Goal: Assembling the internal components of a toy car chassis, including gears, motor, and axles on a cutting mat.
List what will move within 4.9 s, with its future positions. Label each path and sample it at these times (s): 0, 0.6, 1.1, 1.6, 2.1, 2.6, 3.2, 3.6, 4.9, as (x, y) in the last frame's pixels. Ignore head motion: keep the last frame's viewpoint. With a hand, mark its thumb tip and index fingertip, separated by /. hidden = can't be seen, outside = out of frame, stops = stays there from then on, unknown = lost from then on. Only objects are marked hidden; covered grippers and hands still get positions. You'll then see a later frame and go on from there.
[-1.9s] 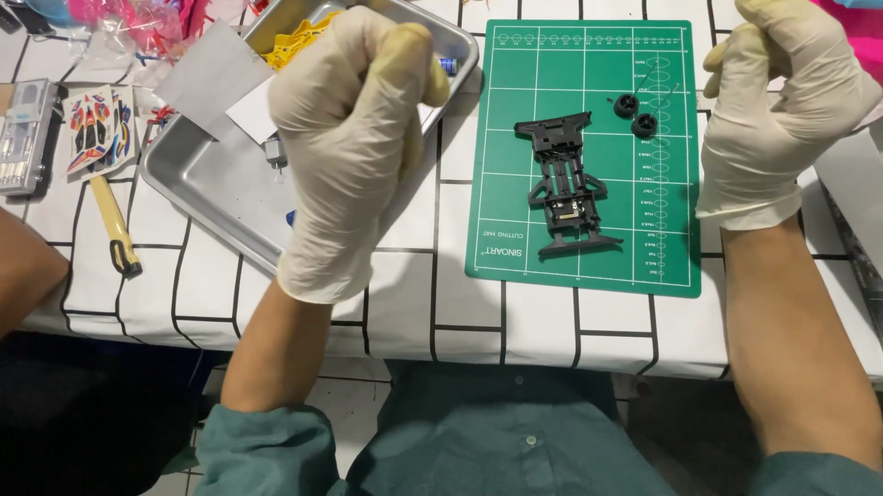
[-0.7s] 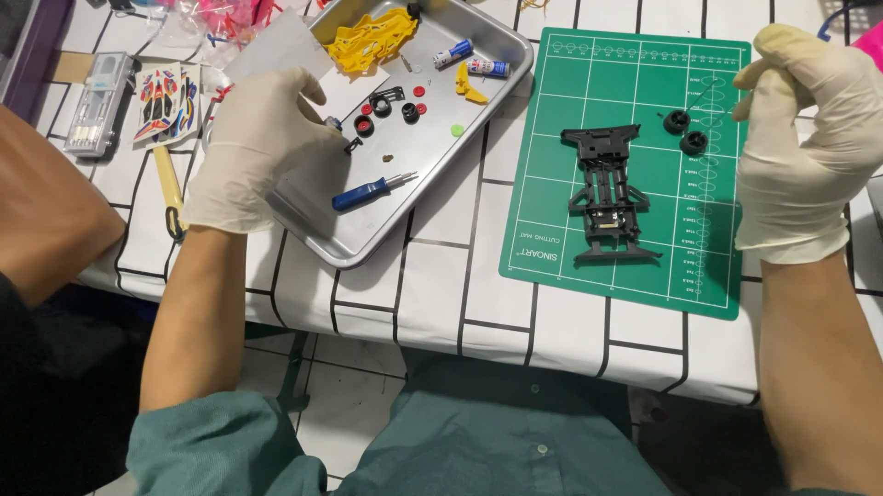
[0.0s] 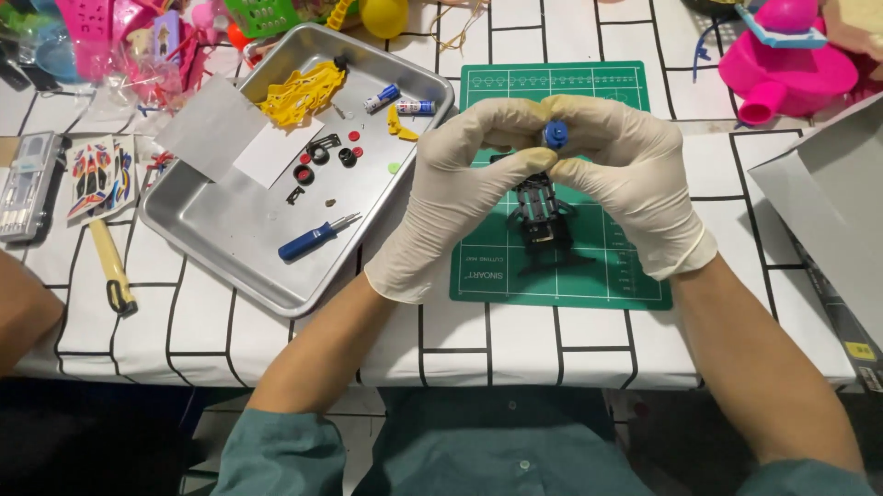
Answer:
small motor with blue end cap: (555, 134) (544, 158) (542, 167) (543, 170) stops
left hand: (551, 162)/(536, 118) (536, 185)/(523, 140) (534, 184)/(522, 152) (536, 186)/(524, 157) (539, 189)/(526, 157) (541, 183)/(527, 159) (541, 187)/(526, 156) stops
right hand: (548, 172)/(550, 109) (545, 176)/(551, 138) (542, 183)/(550, 144) (548, 183)/(552, 147) (546, 183)/(549, 146) (547, 184)/(553, 148) stops

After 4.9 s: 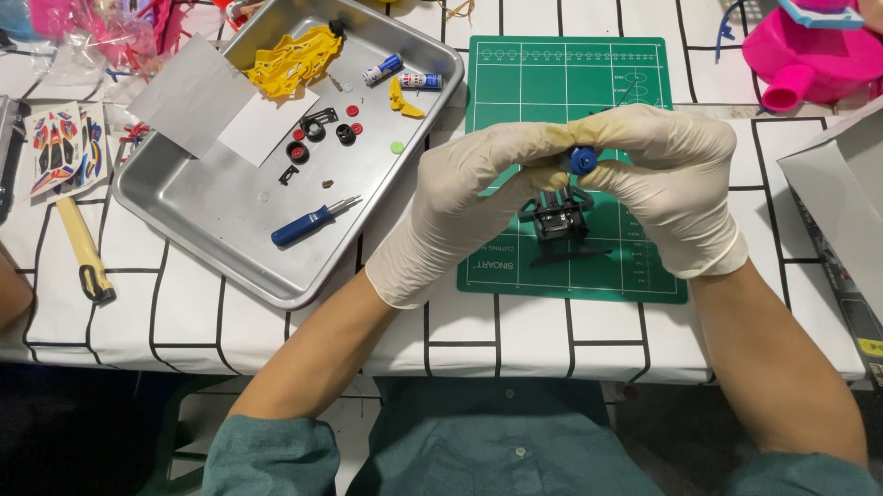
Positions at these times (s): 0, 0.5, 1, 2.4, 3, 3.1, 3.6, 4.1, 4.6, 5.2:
small motor with blue end cap: (582, 161) (581, 162) (582, 159) (578, 146) (580, 146) (579, 146) (593, 134) (562, 206) (550, 213) (547, 217)
black toy car chassis: (556, 211) (556, 211) (556, 211) (556, 211) (556, 211) (556, 211) (556, 211) (547, 194) stops
left hand: (563, 174)/(558, 141) (563, 173)/(555, 146) (570, 175)/(556, 139) (566, 168)/(556, 124) (572, 176)/(554, 126) (573, 175)/(557, 126) (532, 191)/(524, 175) (518, 225)/(525, 195) (512, 215)/(527, 199) (537, 205)/(526, 202)
right hand: (576, 175)/(587, 135) (576, 177)/(589, 141) (577, 175)/(586, 131) (585, 157)/(581, 107) (585, 167)/(567, 113) (586, 166)/(570, 115) (582, 157)/(578, 117) (572, 218)/(560, 185) (560, 217)/(552, 196) (560, 223)/(551, 202)

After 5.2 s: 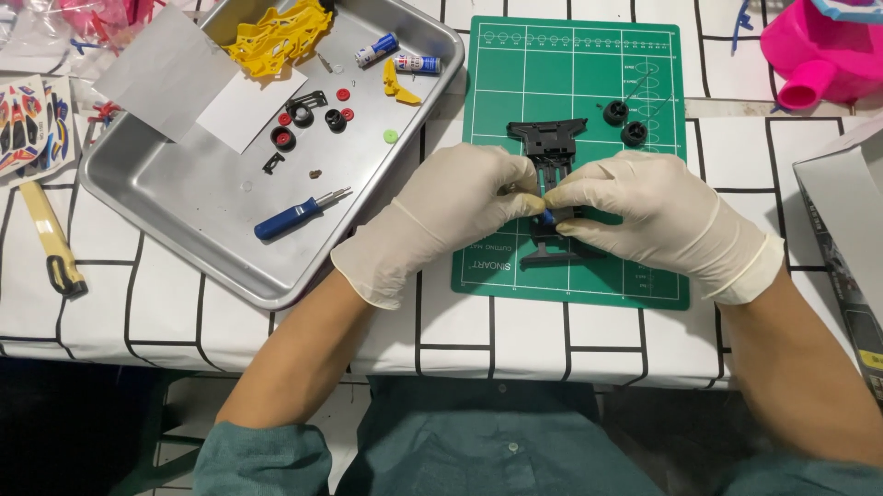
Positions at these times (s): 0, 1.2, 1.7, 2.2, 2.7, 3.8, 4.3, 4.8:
left hand: (537, 203)/(525, 199) (549, 211)/(538, 209) (547, 213)/(532, 213) (549, 215)/(531, 213) (537, 198)/(530, 196) (561, 212)/(549, 206) (557, 206)/(545, 179) (552, 206)/(534, 208)
right hand: (560, 223)/(551, 200) (556, 224)/(552, 203) (556, 222)/(552, 214) (555, 222)/(553, 216) (560, 225)/(550, 212) (557, 215)/(566, 211) (566, 214)/(562, 195) (555, 211)/(571, 209)

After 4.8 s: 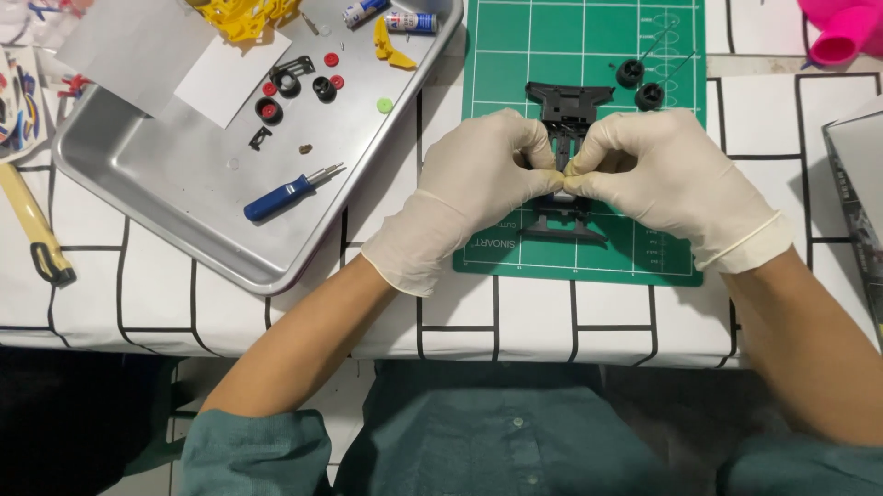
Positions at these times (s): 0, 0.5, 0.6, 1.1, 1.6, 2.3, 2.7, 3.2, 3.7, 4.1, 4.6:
left hand: (559, 183)/(540, 186) (552, 194)/(551, 183) (551, 195)/(552, 184) (545, 194)/(556, 181) (553, 194)/(553, 187) (560, 202)/(556, 186) (559, 201)/(557, 184) (555, 189)/(553, 176) (544, 187)/(548, 175) (574, 198)/(530, 188) (574, 197)/(539, 183)
right hand: (562, 188)/(580, 185) (575, 191)/(565, 178) (576, 193)/(565, 179) (580, 196)/(571, 189) (567, 195)/(573, 189) (567, 198)/(569, 188) (566, 198)/(572, 193) (572, 192)/(577, 187) (572, 196)/(579, 192) (601, 140)/(606, 133) (581, 161)/(581, 148)

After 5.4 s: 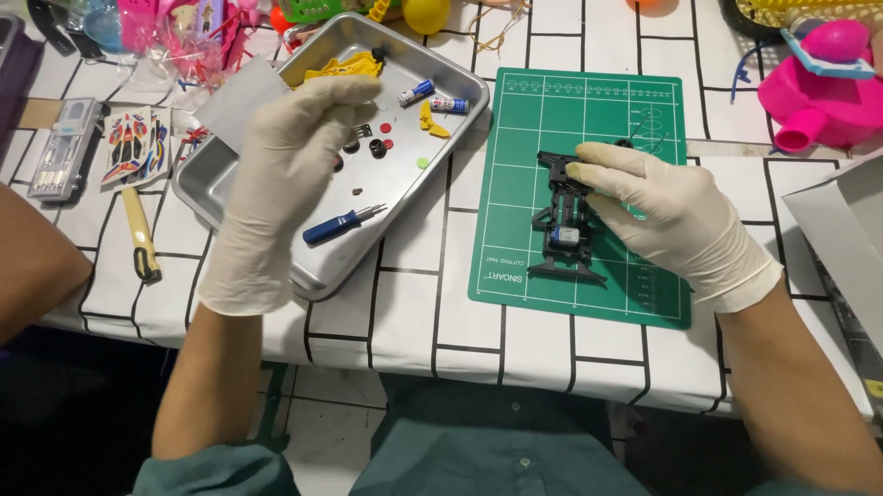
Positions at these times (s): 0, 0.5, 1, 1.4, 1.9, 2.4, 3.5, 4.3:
black wheel: (377, 149) (377, 149) (377, 153) (317, 151) (303, 158) (309, 177) (309, 188) (309, 188)
left hand: (354, 119)/(374, 94) (351, 168)/(358, 135) (367, 156)/(380, 142) (343, 158)/(347, 146) (308, 170)/(310, 157) (307, 188)/(311, 174) (338, 176)/(336, 150) (346, 160)/(350, 143)
right hand: (595, 187)/(574, 171) (669, 133)/(651, 125) (744, 94)/(730, 79) (734, 96)/(716, 84) (723, 98)/(704, 89) (718, 98)/(701, 96) (707, 104)/(692, 98) (705, 104)/(689, 101)

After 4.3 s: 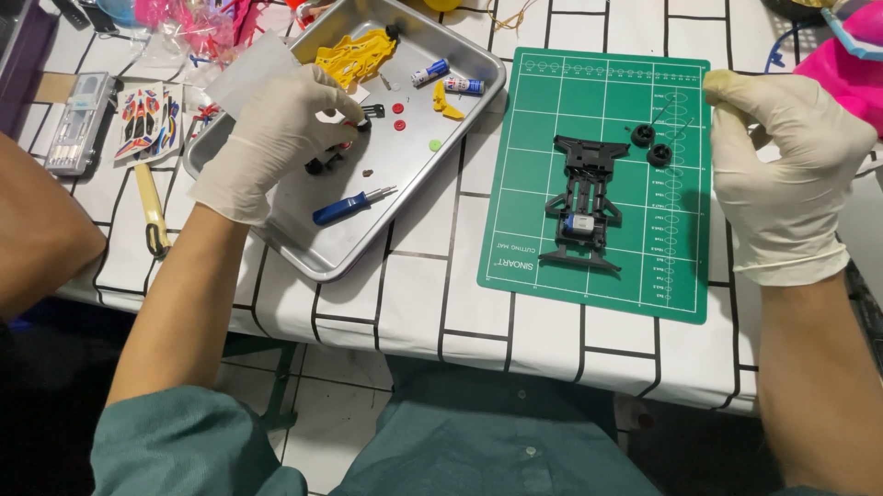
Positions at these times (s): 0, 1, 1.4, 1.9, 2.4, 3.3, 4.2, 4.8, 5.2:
black tire ring: (362, 124) hidden hidden hidden hidden (338, 138) stops
left hand: (353, 139)/(357, 121) (367, 127)/(349, 119) (359, 121)/(355, 121) (353, 123)/(357, 119) (388, 88)/(390, 81) (586, 187)/(592, 153) (586, 226)/(584, 207) (587, 224)/(570, 209) (542, 196)/(551, 212)
right hand: (730, 83)/(713, 79) (725, 91)/(711, 79) (736, 85)/(720, 76) (739, 82)/(719, 70) (717, 84)/(711, 82) (586, 189)/(594, 167) (612, 233)/(599, 219) (617, 226)/(602, 215) (631, 237)/(629, 239)

